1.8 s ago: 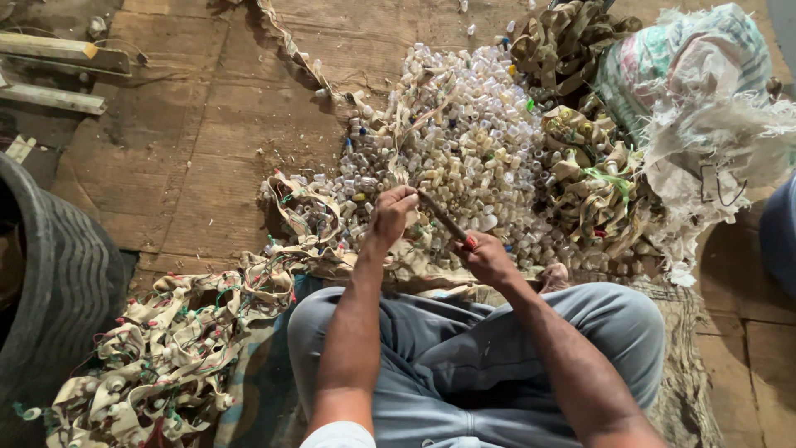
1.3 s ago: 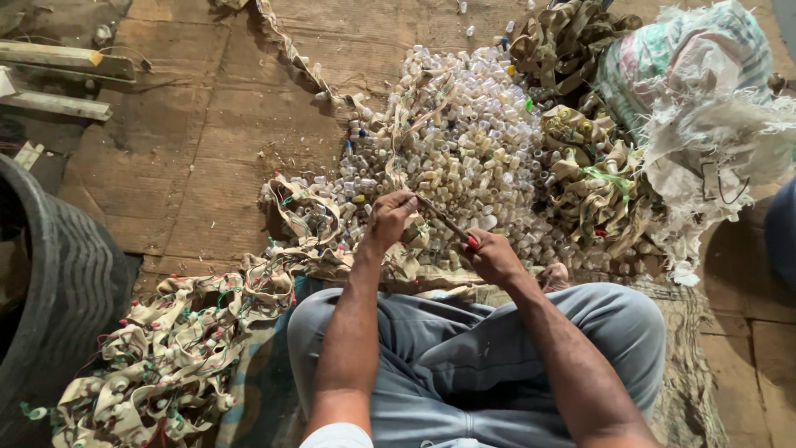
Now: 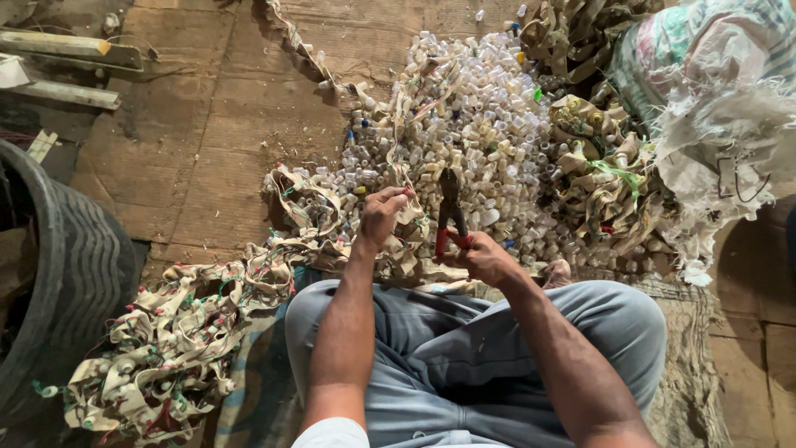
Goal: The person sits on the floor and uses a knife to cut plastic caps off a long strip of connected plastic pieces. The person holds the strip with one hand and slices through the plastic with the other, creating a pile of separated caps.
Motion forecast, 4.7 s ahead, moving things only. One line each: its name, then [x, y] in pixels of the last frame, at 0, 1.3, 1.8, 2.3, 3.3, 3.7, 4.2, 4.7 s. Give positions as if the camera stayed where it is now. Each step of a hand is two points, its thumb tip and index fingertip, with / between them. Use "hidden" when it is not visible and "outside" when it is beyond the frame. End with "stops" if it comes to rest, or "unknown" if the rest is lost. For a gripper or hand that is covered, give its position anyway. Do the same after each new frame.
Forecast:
red-handled wire stripper pliers: [450, 214] [464, 190] [468, 193] [458, 210] [447, 225] [457, 230] [467, 218] [471, 216]
long beige strip with plastic caps and wires: [400, 183] [410, 187] [404, 182] [399, 179] [403, 178] [403, 185] [404, 188] [432, 199]
left hand: [403, 197]/[413, 195] [434, 217]/[432, 202] [421, 208]/[419, 208] [412, 196]/[409, 196] [418, 198]/[419, 200] [398, 187]/[400, 188] [404, 187]/[403, 188] [441, 223]/[447, 220]
right hand: [445, 254]/[436, 241] [447, 209]/[455, 202] [454, 204]/[460, 201] [457, 231]/[453, 238] [457, 247]/[443, 243] [451, 237]/[455, 247] [457, 223]/[455, 228] [454, 215]/[457, 212]

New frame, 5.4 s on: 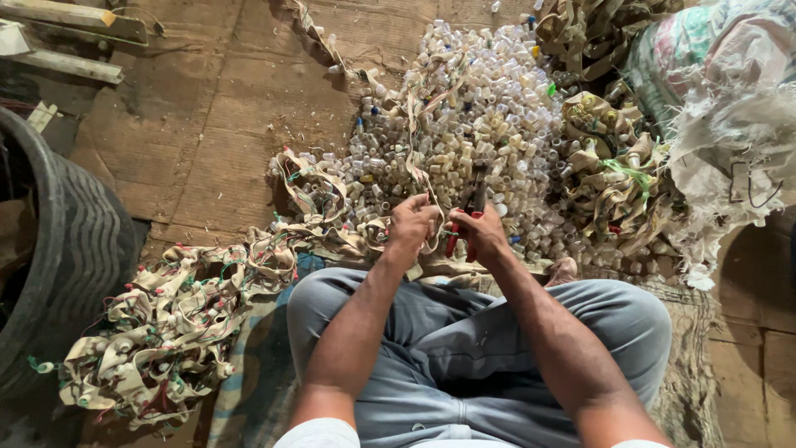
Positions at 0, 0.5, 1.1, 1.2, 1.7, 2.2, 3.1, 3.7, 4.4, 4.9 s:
red-handled wire stripper pliers: [473, 208] [482, 204] [482, 194] [485, 195] [466, 205] [466, 210] [447, 222] [449, 218] [450, 224] [459, 210]
long beige strip with plastic caps and wires: [429, 193] [431, 192] [415, 179] [413, 180] [401, 173] [393, 168] [399, 170] [399, 169] [397, 174] [405, 180]
left hand: [438, 209]/[431, 196] [435, 202]/[432, 197] [447, 207]/[447, 202] [442, 205]/[440, 206] [425, 189]/[423, 187] [420, 186]/[416, 181] [426, 190]/[423, 182] [422, 188]/[422, 182] [384, 174]/[392, 165] [380, 181]/[388, 177]
right hand: [453, 212]/[459, 207] [463, 209]/[472, 198] [462, 199]/[468, 193] [470, 199]/[478, 196] [461, 222]/[460, 212] [460, 236]/[459, 231] [457, 249]/[446, 244] [446, 238]/[448, 244] [444, 235]/[450, 244] [448, 229]/[445, 229]

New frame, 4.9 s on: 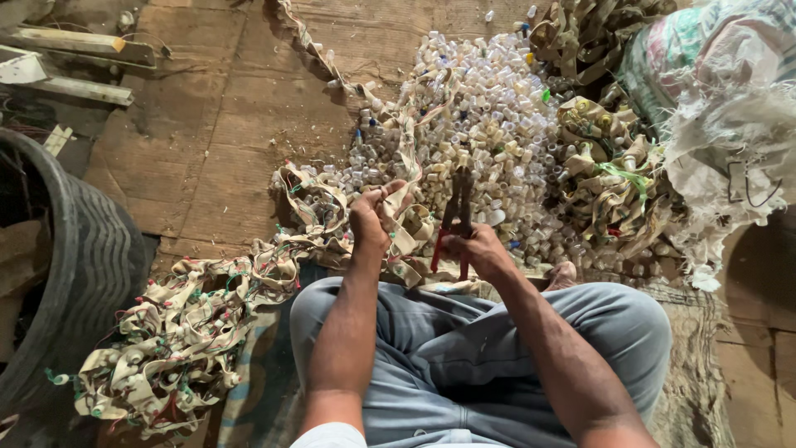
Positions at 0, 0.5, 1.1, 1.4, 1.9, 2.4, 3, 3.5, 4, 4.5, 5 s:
red-handled wire stripper pliers: [458, 218] [472, 195] [462, 196] [474, 192] [464, 222] [455, 227] [450, 228] [451, 228] [460, 228] [457, 222] [478, 210]
long beige strip with plastic caps and wires: [403, 190] [430, 207] [428, 185] [410, 173] [410, 179] [404, 176] [404, 178] [406, 178] [408, 188] [399, 185] [412, 198]
left hand: [378, 192]/[387, 187] [409, 211]/[426, 207] [430, 214]/[436, 207] [435, 215]/[435, 206] [431, 203]/[428, 200] [418, 189]/[415, 183] [424, 195]/[425, 191] [420, 199]/[424, 194] [400, 186]/[408, 188] [380, 180]/[385, 180] [387, 194]/[395, 195]
right hand: [447, 237]/[444, 237] [448, 212]/[462, 202] [446, 216]/[456, 202] [454, 210]/[464, 197] [455, 229]/[457, 224] [456, 246]/[453, 245] [458, 250]/[448, 232] [447, 248]/[441, 238] [448, 231]/[457, 249] [450, 240]/[447, 242] [466, 213]/[458, 209]

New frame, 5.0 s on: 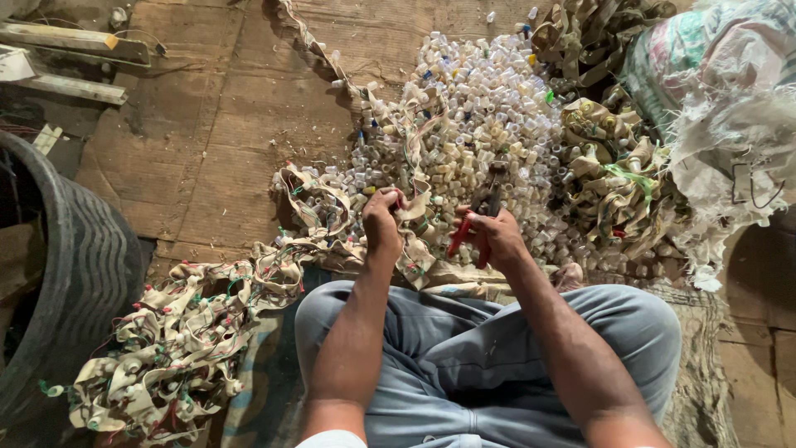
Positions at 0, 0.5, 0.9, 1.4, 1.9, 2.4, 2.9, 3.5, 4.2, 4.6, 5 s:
red-handled wire stripper pliers: [484, 212] [480, 212] [489, 208] [482, 206] [485, 207] [474, 218] [464, 225] [454, 233] [452, 230] [462, 230] [469, 219]
long beige strip with plastic caps and wires: [417, 199] [434, 212] [431, 205] [421, 198] [422, 193] [411, 188] [410, 181] [410, 182] [410, 183] [411, 190] [419, 199]
left hand: [391, 195]/[399, 196] [418, 216]/[425, 217] [440, 229]/[431, 207] [445, 231]/[437, 227] [446, 225]/[446, 220] [429, 207]/[426, 202] [425, 200]/[422, 194] [426, 201]/[422, 194] [425, 203]/[425, 197] [399, 187]/[405, 183] [405, 203]/[416, 194]
right hand: [472, 214]/[463, 210] [459, 216]/[459, 216] [461, 221]/[469, 211] [460, 224]/[472, 207] [463, 215]/[468, 208] [464, 241]/[458, 236] [466, 256]/[459, 254] [462, 264]/[456, 254] [449, 251]/[450, 256] [458, 245]/[463, 256] [465, 235]/[465, 243]

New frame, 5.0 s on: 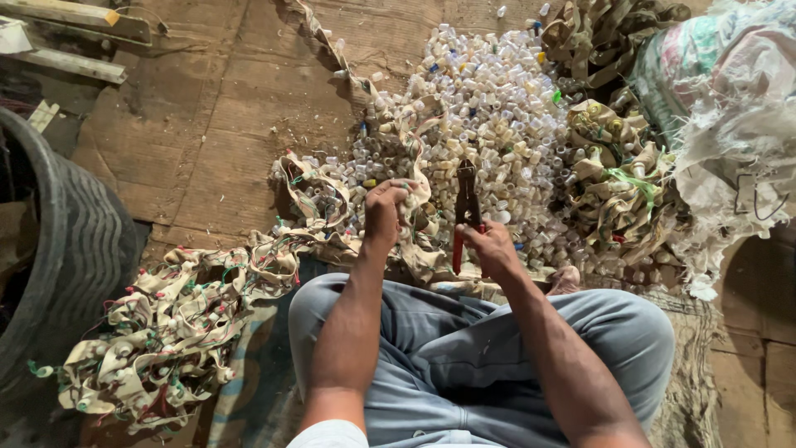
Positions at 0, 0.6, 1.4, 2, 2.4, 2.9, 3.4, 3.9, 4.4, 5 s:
red-handled wire stripper pliers: [466, 212] [474, 193] [487, 197] [459, 221] [450, 237] [459, 225] [453, 226] [453, 225] [462, 222] [484, 194]
long beige strip with plastic caps and wires: [418, 189] [440, 203] [424, 190] [406, 177] [404, 176] [400, 173] [401, 174] [401, 173] [401, 177] [431, 204]
left hand: [403, 192]/[414, 184] [448, 225]/[450, 225] [451, 213]/[449, 211] [425, 191]/[425, 191] [419, 191]/[415, 193] [413, 186]/[410, 186] [419, 192]/[415, 188] [415, 190]/[417, 189] [403, 194]/[403, 191] [408, 214]/[427, 206]
right hand: [462, 227]/[462, 236] [454, 214]/[463, 203] [469, 204]/[475, 198] [473, 246]/[464, 237] [445, 238]/[448, 252] [479, 253]/[464, 238] [474, 259]/[464, 245] [460, 247]/[458, 249] [454, 240]/[460, 249] [466, 209]/[469, 205]

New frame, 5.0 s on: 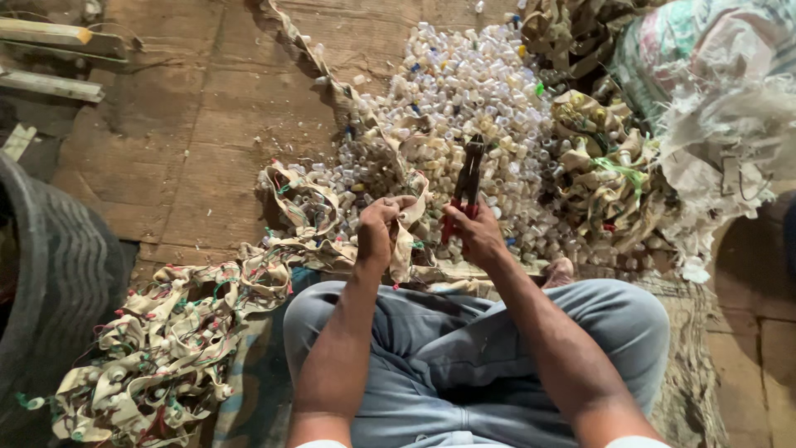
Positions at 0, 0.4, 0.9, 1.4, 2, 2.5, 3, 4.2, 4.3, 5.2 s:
red-handled wire stripper pliers: [466, 190] [467, 187] [465, 191] [469, 185] [450, 213] [437, 225] [436, 221] [466, 222] [465, 225] [441, 225]
long beige strip with plastic caps and wires: [414, 204] [425, 219] [420, 212] [403, 186] [392, 173] stops
left hand: [391, 215]/[410, 206] [408, 222]/[425, 225] [418, 209]/[418, 196] [432, 211]/[434, 212] [406, 188]/[407, 184] [404, 184]/[405, 181] [403, 192]/[408, 194] [400, 193]/[400, 188] [403, 188]/[399, 180] [410, 192]/[412, 195]
right hand: [449, 207]/[452, 202] [447, 208]/[452, 203] [445, 214]/[454, 201] [448, 208]/[456, 201] [450, 233]/[446, 229] [445, 253]/[435, 233] [453, 253]/[435, 221] [457, 233]/[462, 246] [459, 237]/[458, 241] [446, 248]/[445, 243]

